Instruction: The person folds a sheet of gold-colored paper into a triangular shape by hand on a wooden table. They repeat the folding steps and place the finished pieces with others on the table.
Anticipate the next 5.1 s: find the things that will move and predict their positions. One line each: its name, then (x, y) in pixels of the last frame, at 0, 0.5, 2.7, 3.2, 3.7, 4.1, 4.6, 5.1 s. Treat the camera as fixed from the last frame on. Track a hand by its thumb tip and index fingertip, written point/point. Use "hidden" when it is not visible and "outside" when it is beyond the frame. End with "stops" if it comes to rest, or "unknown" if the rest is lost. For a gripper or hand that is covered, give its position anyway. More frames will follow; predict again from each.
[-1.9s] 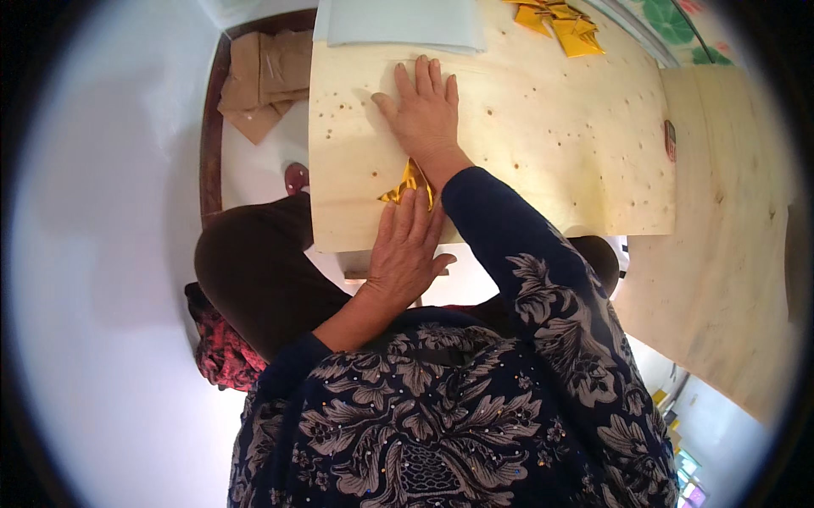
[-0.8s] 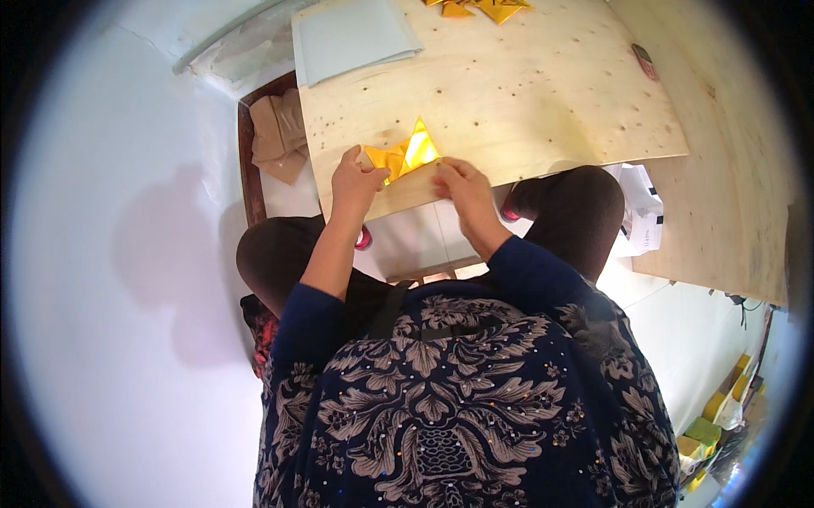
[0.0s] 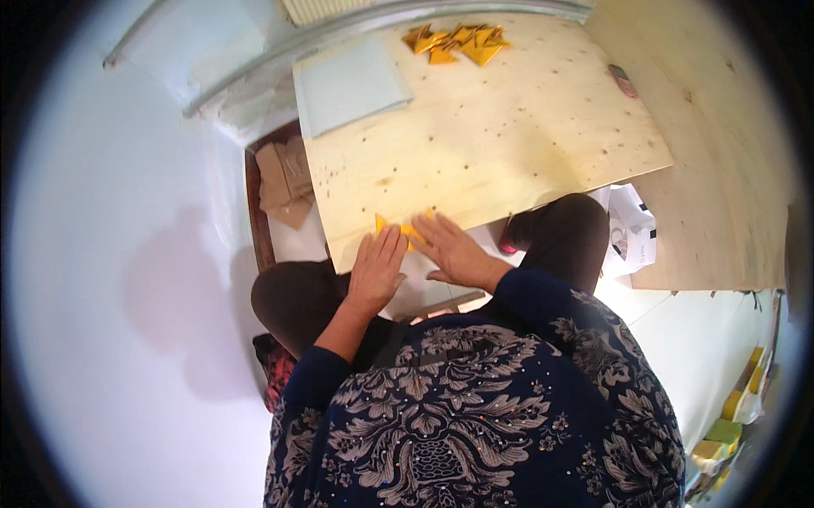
folded gold paper triangle: (402, 230) (408, 227) (445, 48) stops
left hand: (404, 270)/(403, 235) (399, 220)/(401, 214) unknown
right hand: (427, 270)/(413, 232) (454, 203)/(446, 181) unknown

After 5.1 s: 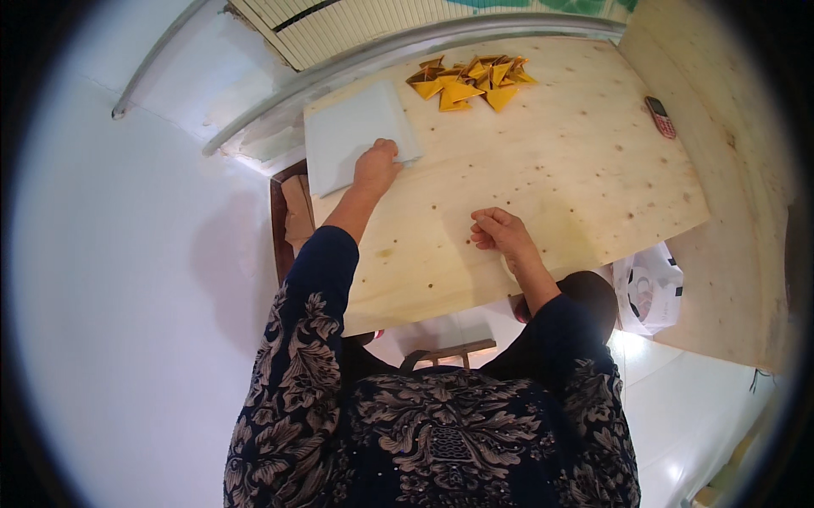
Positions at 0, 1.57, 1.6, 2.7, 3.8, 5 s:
gold foil sheet with white back: (359, 132) (406, 256) (407, 256) (430, 346) (463, 422) (447, 402)
left hand: (400, 163)/(392, 155) (350, 304)/(350, 299) (349, 303)/(348, 298) (449, 394)/(450, 386) (473, 407)/(471, 385) (445, 376)/(443, 366)
right hand: (478, 216)/(473, 219) (476, 291)/(467, 279) (476, 293)/(468, 281) (487, 317)/(484, 312) (486, 406)/(491, 397) (477, 411)/(508, 379)

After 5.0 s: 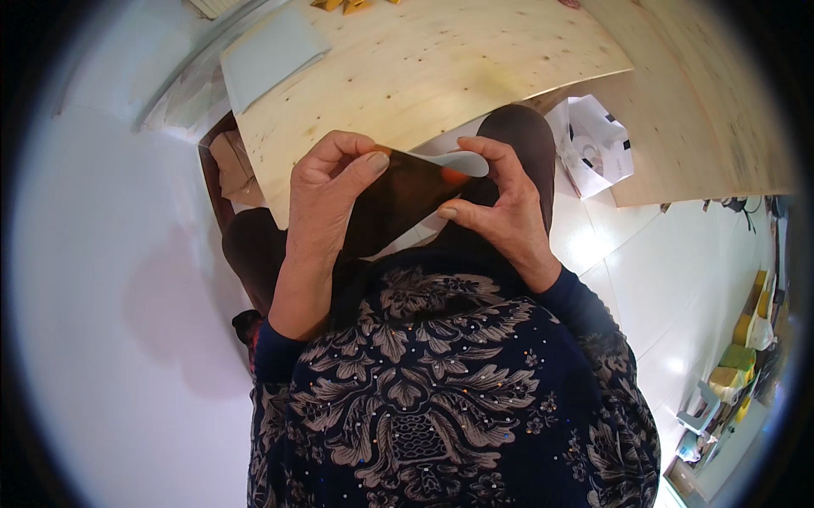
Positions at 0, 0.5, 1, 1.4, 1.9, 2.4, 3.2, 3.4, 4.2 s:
gold foil sheet with white back: (397, 197) (400, 201) (387, 200) (389, 198) (393, 188) (424, 185) (442, 189) (473, 188) (513, 198)
left hand: (383, 157)/(377, 148) (375, 160)/(367, 145) (348, 153)/(339, 140) (346, 154)/(334, 141) (365, 149)/(360, 138) (428, 150)/(419, 146) (446, 150)/(441, 139) (366, 123)/(364, 116) (455, 168)/(453, 175)
right hand: (438, 203)/(457, 148) (444, 191)/(456, 185) (448, 186)/(456, 177) (458, 179)/(460, 171) (464, 174)/(472, 147) (447, 160)/(447, 141) (465, 150)/(463, 147) (556, 145)/(548, 143) (591, 182)/(585, 180)

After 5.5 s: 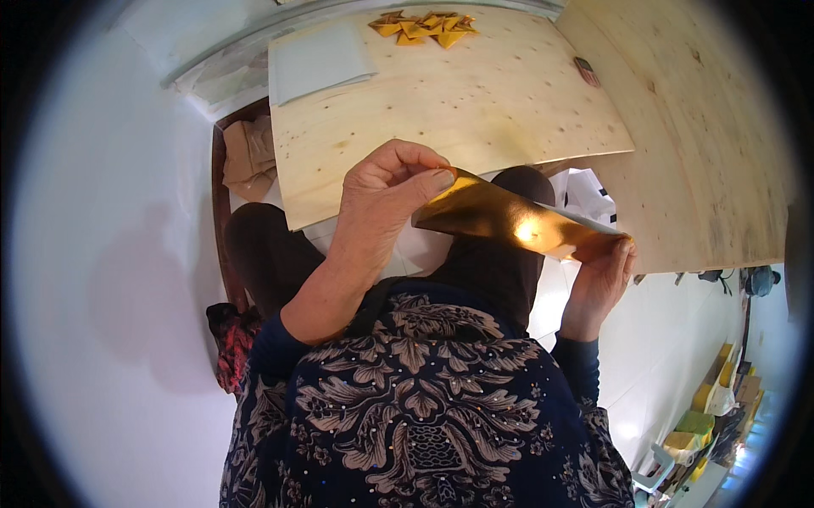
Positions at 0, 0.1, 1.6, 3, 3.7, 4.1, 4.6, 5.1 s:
gold foil sheet with white back: (511, 221) (511, 221) (507, 222) (368, 166) (374, 159) stops
left hand: (443, 175)/(440, 160) (444, 174)/(441, 161) (429, 182)/(424, 179) (308, 162)/(304, 164) (338, 155)/(320, 165) (340, 174)/(308, 156) (344, 177)/(308, 156) (347, 176)/(310, 156)
right hand: (630, 247)/(622, 236) (629, 247)/(622, 237) (623, 244)/(615, 232) (420, 138)/(427, 132) (417, 147)/(425, 144) (401, 162)/(422, 133) (407, 165)/(421, 136) (397, 128)/(403, 107)

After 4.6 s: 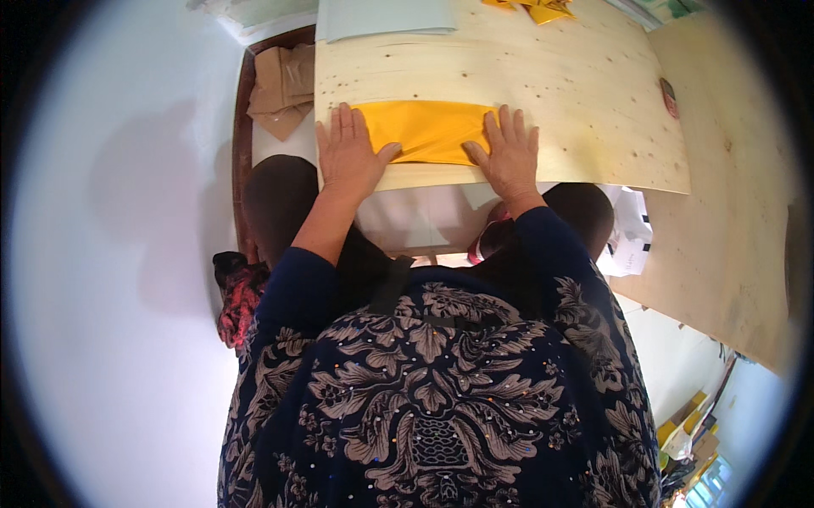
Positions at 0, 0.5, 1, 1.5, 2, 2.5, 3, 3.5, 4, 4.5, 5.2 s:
gold foil sheet with white back: (425, 132) (427, 131) (408, 131) (408, 132) (426, 131) (403, 132) (421, 131) (443, 132) (418, 133) (437, 132) (422, 131)
left hand: (394, 141)/(354, 108) (397, 141)/(356, 107) (377, 138)/(356, 109) (480, 141)/(460, 97) (449, 135)/(414, 102) (465, 149)/(442, 105) (411, 131)/(380, 100) (391, 137)/(373, 106) (383, 135)/(354, 103) (416, 130)/(395, 96) (401, 129)/(381, 95)
right hand: (468, 143)/(490, 114) (471, 104)/(483, 80) (423, 133)/(425, 106) (451, 143)/(464, 107) (463, 139)/(469, 108) (458, 139)/(467, 108) (458, 141)/(468, 110) (374, 117)/(388, 89) (461, 140)/(481, 106) (462, 139)/(477, 109) (427, 135)/(446, 101)

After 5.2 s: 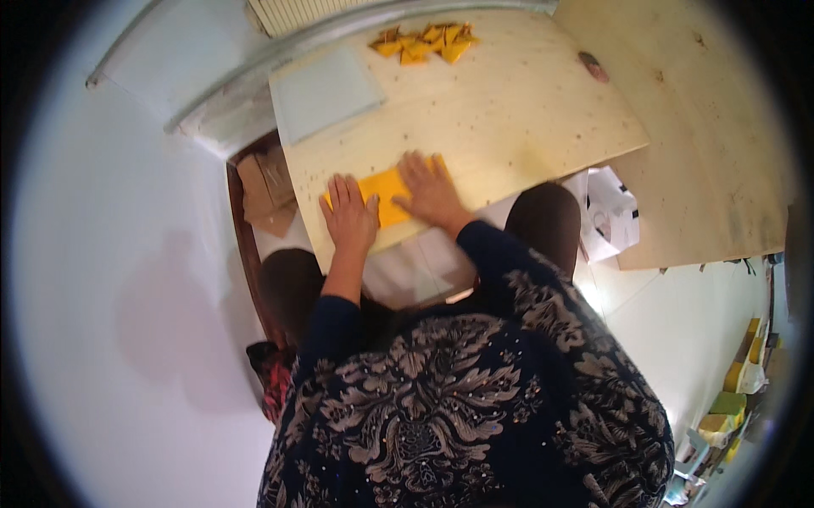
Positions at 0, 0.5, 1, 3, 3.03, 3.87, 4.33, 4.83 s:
folded gold paper triangle: (415, 50) (415, 50) (415, 50) (415, 50) (415, 50) (415, 50) (415, 50) (503, 100)
gold foil sheet with white back: (385, 197) (402, 190) (391, 196) (410, 195) (403, 197) (406, 203) stops
left hand: (373, 200)/(348, 177) (372, 202)/(350, 176) (373, 197)/(347, 176) (380, 198)/(358, 172) (376, 202)/(355, 178) (442, 74)/(417, 53) (452, 72)/(446, 46) (461, 50)/(452, 20)
right hand: (395, 198)/(401, 164) (350, 190)/(355, 158) (415, 193)/(418, 160) (373, 188)/(380, 161) (374, 193)/(380, 165) (504, 79)/(503, 86) (506, 79)/(499, 90) (527, 85)/(507, 80)

